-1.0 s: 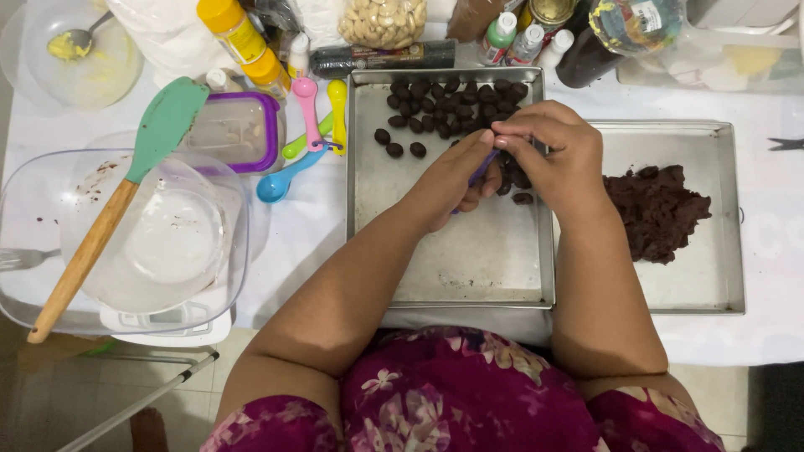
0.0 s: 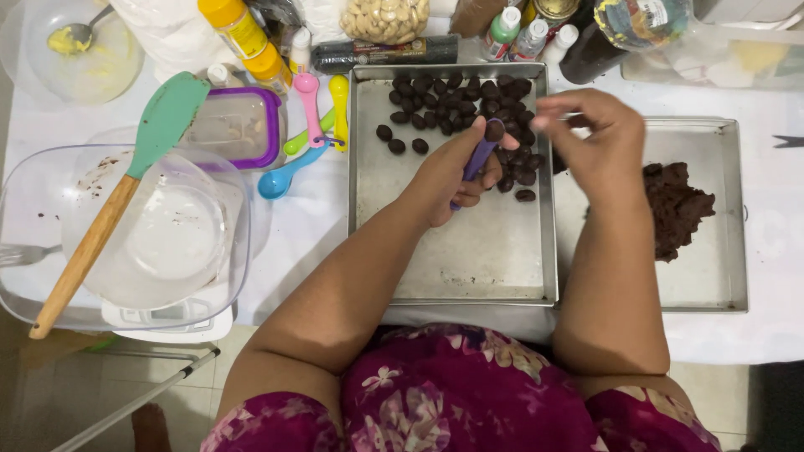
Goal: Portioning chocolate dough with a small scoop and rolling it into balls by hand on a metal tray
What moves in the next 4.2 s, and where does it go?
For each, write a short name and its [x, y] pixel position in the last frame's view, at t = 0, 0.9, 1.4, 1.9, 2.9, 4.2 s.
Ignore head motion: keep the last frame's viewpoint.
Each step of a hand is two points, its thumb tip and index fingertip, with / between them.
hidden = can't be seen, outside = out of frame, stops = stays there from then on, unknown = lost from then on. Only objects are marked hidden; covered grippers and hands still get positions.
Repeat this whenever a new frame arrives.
purple measuring spoon: [481, 153] [486, 161] [481, 160] [484, 162] [482, 167] [509, 198]
left hand: [481, 120]/[515, 143] [490, 124]/[510, 151] [476, 113]/[506, 158] [486, 124]/[505, 160] [480, 115]/[512, 166] [531, 208]/[517, 217]
right hand: [529, 121]/[539, 105] [499, 128]/[505, 123] [488, 133]/[489, 126] [498, 130]/[506, 124] [488, 146]/[493, 134] [501, 134]/[495, 108]

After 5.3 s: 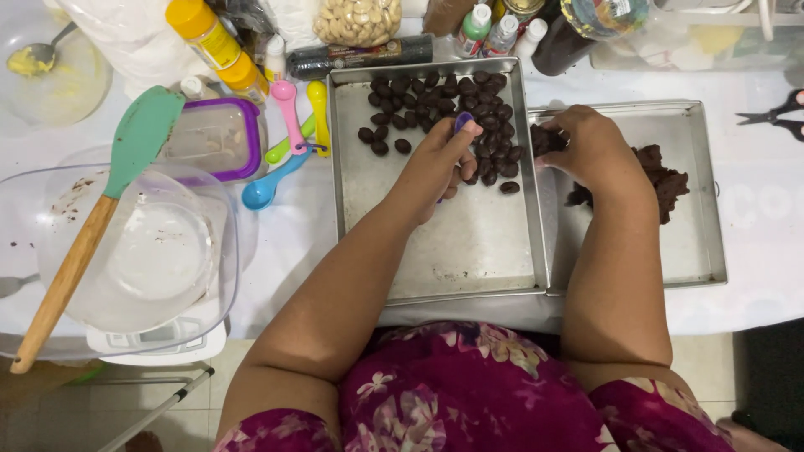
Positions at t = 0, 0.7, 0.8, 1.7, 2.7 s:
purple measuring spoon: [460, 128] [459, 128] [459, 128] [458, 145] [454, 151]
pinch of chocolate dough: hidden [582, 128] [590, 123] [545, 99] hidden
left hand: [472, 122]/[480, 133] [474, 125]/[475, 138] [473, 125]/[476, 134] [450, 109]/[484, 132] [454, 116]/[474, 134]
right hand: [542, 161]/[549, 127] [559, 140]/[559, 124] [570, 131]/[571, 119] [533, 124]/[536, 86] [467, 133]/[455, 113]

